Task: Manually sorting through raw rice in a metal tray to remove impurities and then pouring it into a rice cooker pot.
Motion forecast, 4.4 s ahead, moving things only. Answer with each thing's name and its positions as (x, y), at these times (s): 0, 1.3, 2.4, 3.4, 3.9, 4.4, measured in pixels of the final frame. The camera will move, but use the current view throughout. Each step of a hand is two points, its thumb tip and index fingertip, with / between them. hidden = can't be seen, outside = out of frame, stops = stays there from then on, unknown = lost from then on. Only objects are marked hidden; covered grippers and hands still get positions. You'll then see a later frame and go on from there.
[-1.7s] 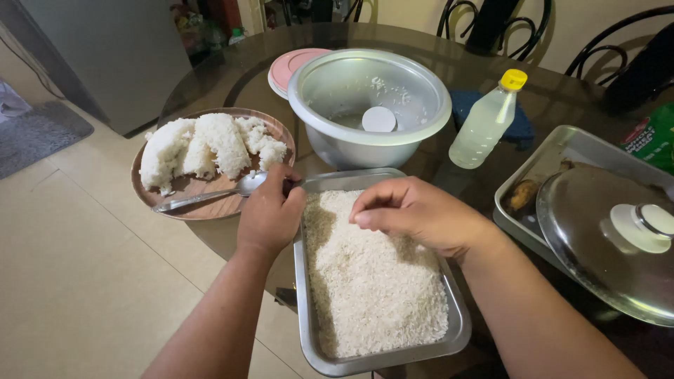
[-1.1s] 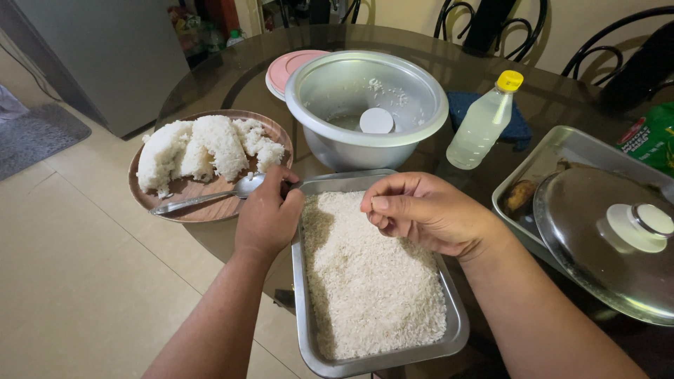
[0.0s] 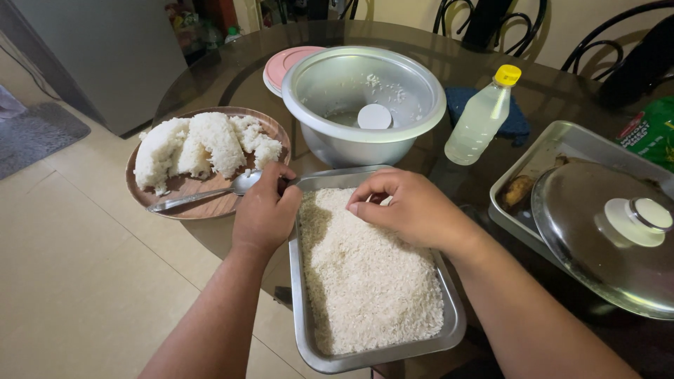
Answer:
left hand: (292, 188)/(287, 177) (291, 189)/(287, 177) (293, 189)/(288, 177) (293, 187)/(288, 177) (297, 187)/(295, 173) (455, 284)/(457, 237)
right hand: (353, 211)/(353, 209) (411, 199)/(414, 195) (370, 224)/(366, 207) (374, 283)/(362, 273) (418, 182)/(407, 178) (475, 166)/(447, 159)

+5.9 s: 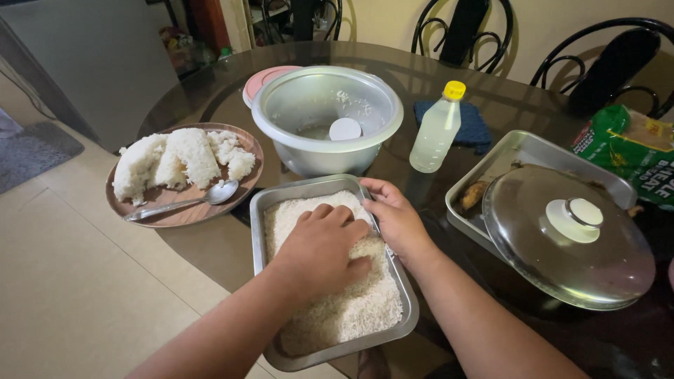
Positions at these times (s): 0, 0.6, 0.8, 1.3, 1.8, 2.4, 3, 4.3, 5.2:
left hand: (363, 267)/(360, 236) (338, 228)/(334, 219) (333, 212)/(325, 207) (367, 278)/(364, 227) (308, 197)/(309, 192) (269, 202)/(271, 194) stops
right hand: (365, 202)/(359, 183) (348, 221)/(343, 173) (348, 200)/(342, 173) (391, 174)/(376, 167) (343, 230)/(344, 223) (348, 248)/(345, 239) (346, 262)/(347, 253) (346, 259)/(343, 247) (356, 213)/(347, 219)

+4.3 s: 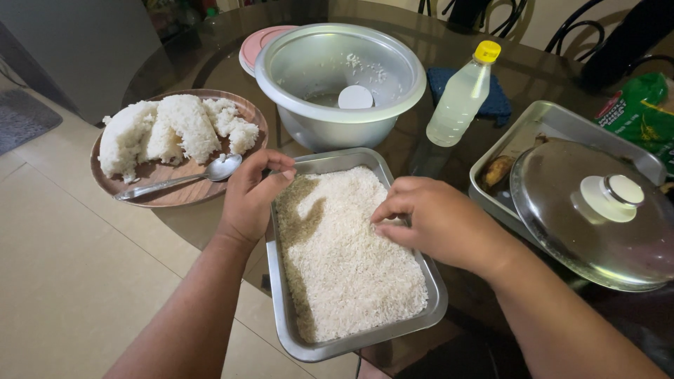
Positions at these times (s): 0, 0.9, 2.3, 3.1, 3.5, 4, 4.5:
right hand: (379, 235)/(373, 222) (390, 185)/(378, 192) (397, 179)/(368, 183) (368, 209)/(363, 183) (370, 210)/(357, 179) (370, 211)/(356, 184) (396, 177)/(390, 159)

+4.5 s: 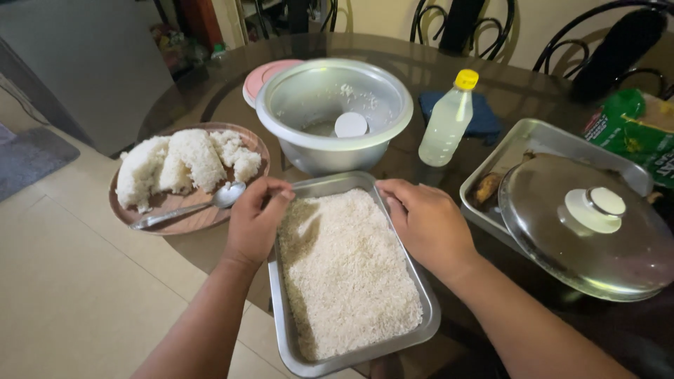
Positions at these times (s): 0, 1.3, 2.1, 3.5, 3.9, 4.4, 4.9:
left hand: (287, 197)/(288, 191) (360, 355)/(344, 345) (394, 235)/(376, 197) (369, 214)/(371, 209) (384, 250)/(380, 231) (374, 294)/(383, 270) (387, 315)/(392, 289)
right hand: (388, 201)/(381, 184) (389, 205)/(394, 175) (390, 201)/(392, 181) (387, 202)/(387, 189) stops

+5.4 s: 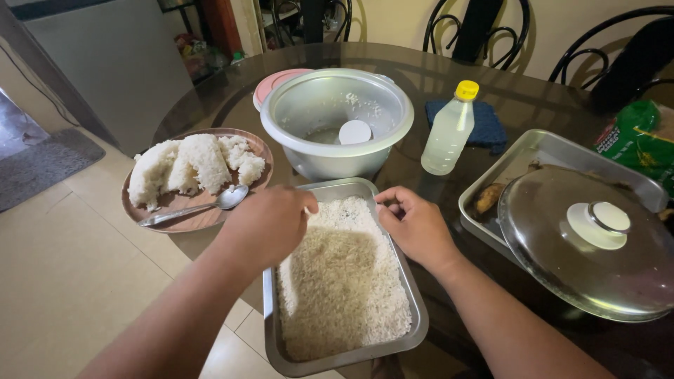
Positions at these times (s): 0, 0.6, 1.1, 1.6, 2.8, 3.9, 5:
left hand: (302, 215)/(310, 213) (343, 214)/(343, 210) (340, 224)/(349, 206) (366, 273)/(372, 262) (371, 335)/(355, 293) (353, 222)/(345, 227) (368, 303)/(364, 293)

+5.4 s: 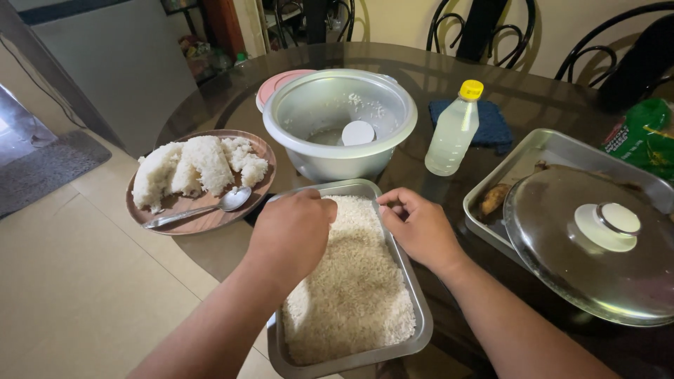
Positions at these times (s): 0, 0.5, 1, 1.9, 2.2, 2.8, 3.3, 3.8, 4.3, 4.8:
left hand: (318, 224)/(325, 225) (327, 228)/(326, 229) (332, 213)/(332, 211) (316, 207)/(317, 203) (317, 212)/(329, 209) (319, 215)/(330, 215) (336, 224)/(343, 222) (350, 239)/(345, 234) (307, 212)/(315, 210) (247, 212)/(241, 216)

